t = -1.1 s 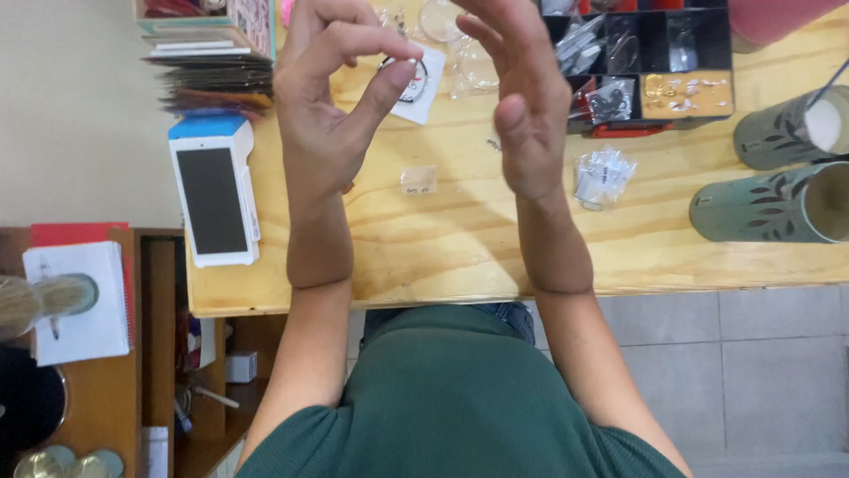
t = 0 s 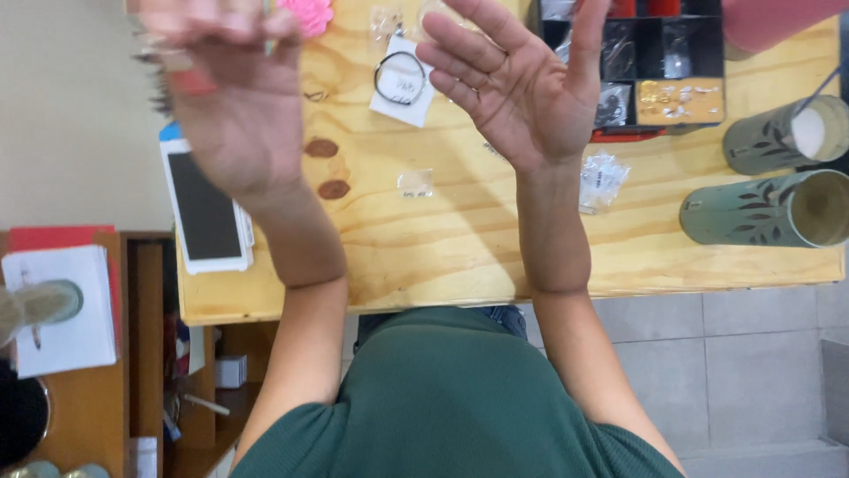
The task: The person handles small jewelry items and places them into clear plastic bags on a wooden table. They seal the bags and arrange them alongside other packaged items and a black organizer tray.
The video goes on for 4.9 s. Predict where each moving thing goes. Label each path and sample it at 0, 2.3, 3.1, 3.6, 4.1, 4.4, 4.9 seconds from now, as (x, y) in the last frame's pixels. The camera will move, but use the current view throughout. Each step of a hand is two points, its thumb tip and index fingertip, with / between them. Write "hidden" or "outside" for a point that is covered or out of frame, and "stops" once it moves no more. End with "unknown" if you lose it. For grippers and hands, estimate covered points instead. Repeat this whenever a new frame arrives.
red chili charm earring: hidden hidden hidden (472, 78) (479, 105) (463, 107) (408, 115)
left hand: (189, 54)/(173, 23) outside outside (470, 65)/(462, 63) (478, 94)/(469, 104) (457, 96)/(457, 101) (399, 93)/(397, 98)

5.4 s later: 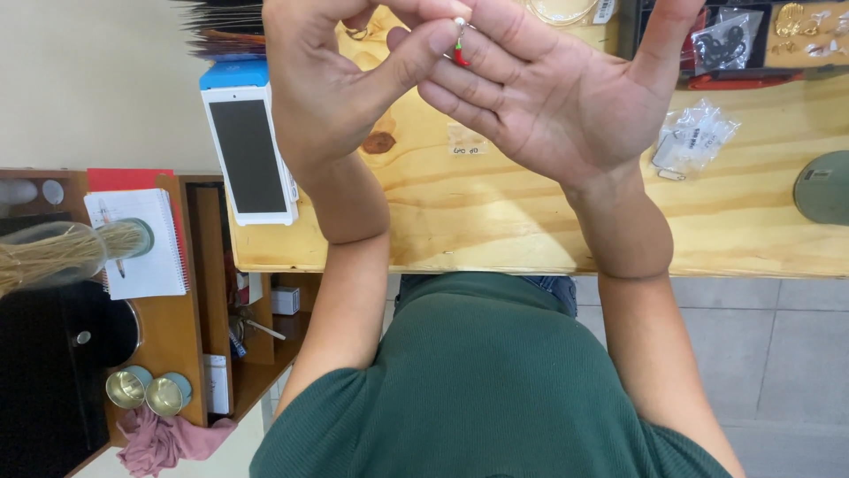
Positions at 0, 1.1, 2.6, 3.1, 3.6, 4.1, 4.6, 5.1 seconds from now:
red chili charm earring: (459, 46) hidden hidden hidden (514, 123) stops
small clear bag with handwritten code: (467, 139) (467, 139) hidden hidden (612, 58) (574, 56) (562, 35) (567, 52)
right hand: outside (400, 275)/(368, 251) (474, 120)/(486, 113) unknown

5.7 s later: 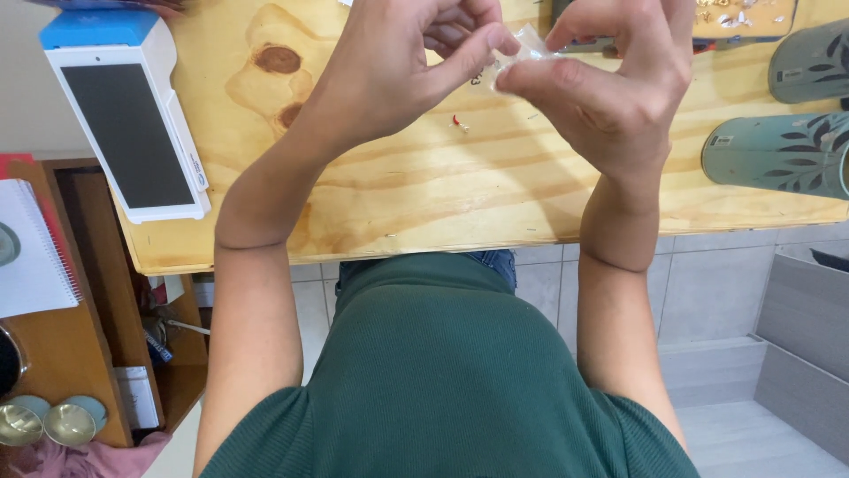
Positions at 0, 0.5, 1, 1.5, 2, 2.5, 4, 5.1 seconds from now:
small clear bag with handwritten code: (511, 60) (570, 115) (547, 122) hidden hidden hidden hidden hidden
left hand: (500, 29)/(500, 35) (542, 76)/(555, 66) (552, 80)/(545, 53) (492, 2)/(449, 26) unknown
right hand: (509, 50)/(502, 80) (590, 42)/(558, 44) outside/(512, 29) (580, 41)/(520, 2) unknown

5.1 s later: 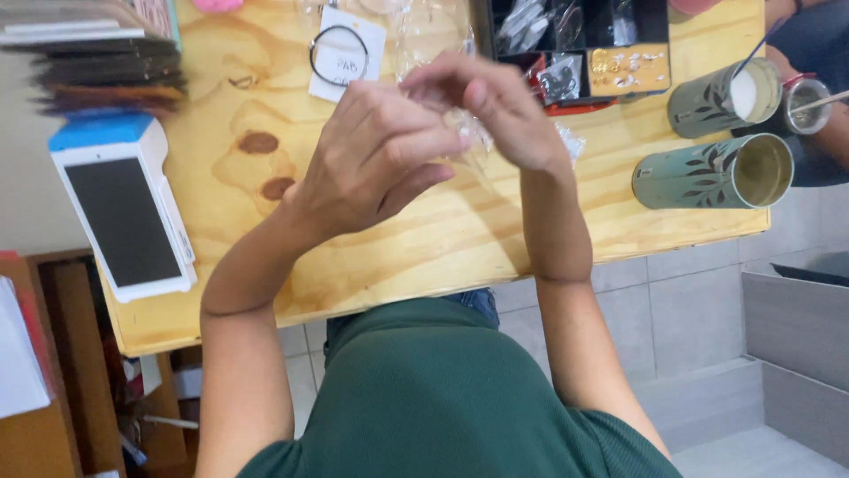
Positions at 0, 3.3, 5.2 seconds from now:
small clear bag for silver jewelry: hidden (555, 155) (436, 115)
small silver jewelry piece: hidden (556, 156) (437, 114)
left hand: (445, 173)/(451, 145) (482, 188)/(480, 171) (418, 94)/(415, 94)
right hand: (482, 87)/(414, 91) (561, 150)/(560, 143) (781, 97)/(622, 18)

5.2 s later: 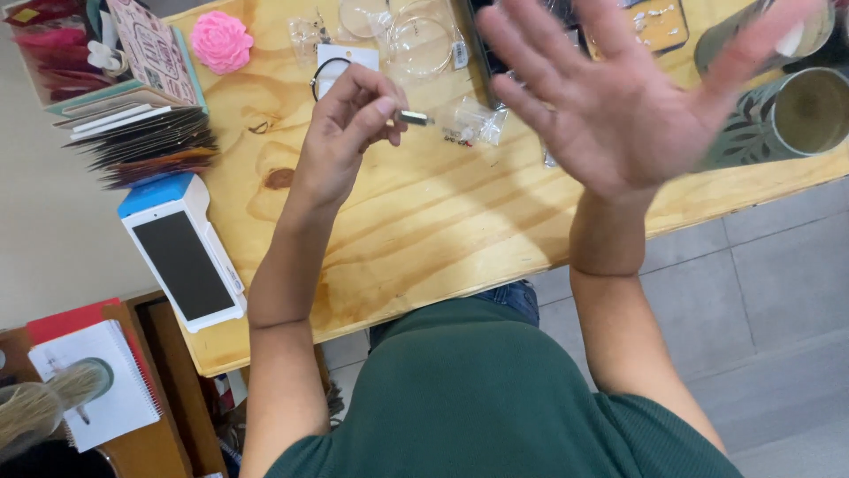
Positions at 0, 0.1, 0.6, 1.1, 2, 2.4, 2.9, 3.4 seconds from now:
small clear bag for silver jewelry: (414, 119) (358, 66) (404, 81) (433, 137) (419, 134) (425, 151) (413, 158) (443, 169)
small silver jewelry piece: (415, 118) (359, 65) (394, 96) (436, 132) (428, 151) (424, 160) hidden hidden
left hand: (391, 103)/(390, 103) (339, 63)/(333, 63) (392, 100)/(391, 107) (420, 115)/(394, 99) (415, 145)/(403, 122) (409, 145)/(407, 146) (406, 147)/(413, 154) (444, 144)/(448, 155)
right hand: (792, 22)/outside (732, 75)/(548, 0) (397, 105)/(403, 85) (454, 116)/(437, 111) (431, 128)/(431, 127) (428, 130)/(423, 138) (413, 139)/(410, 140) (453, 179)/(450, 177)

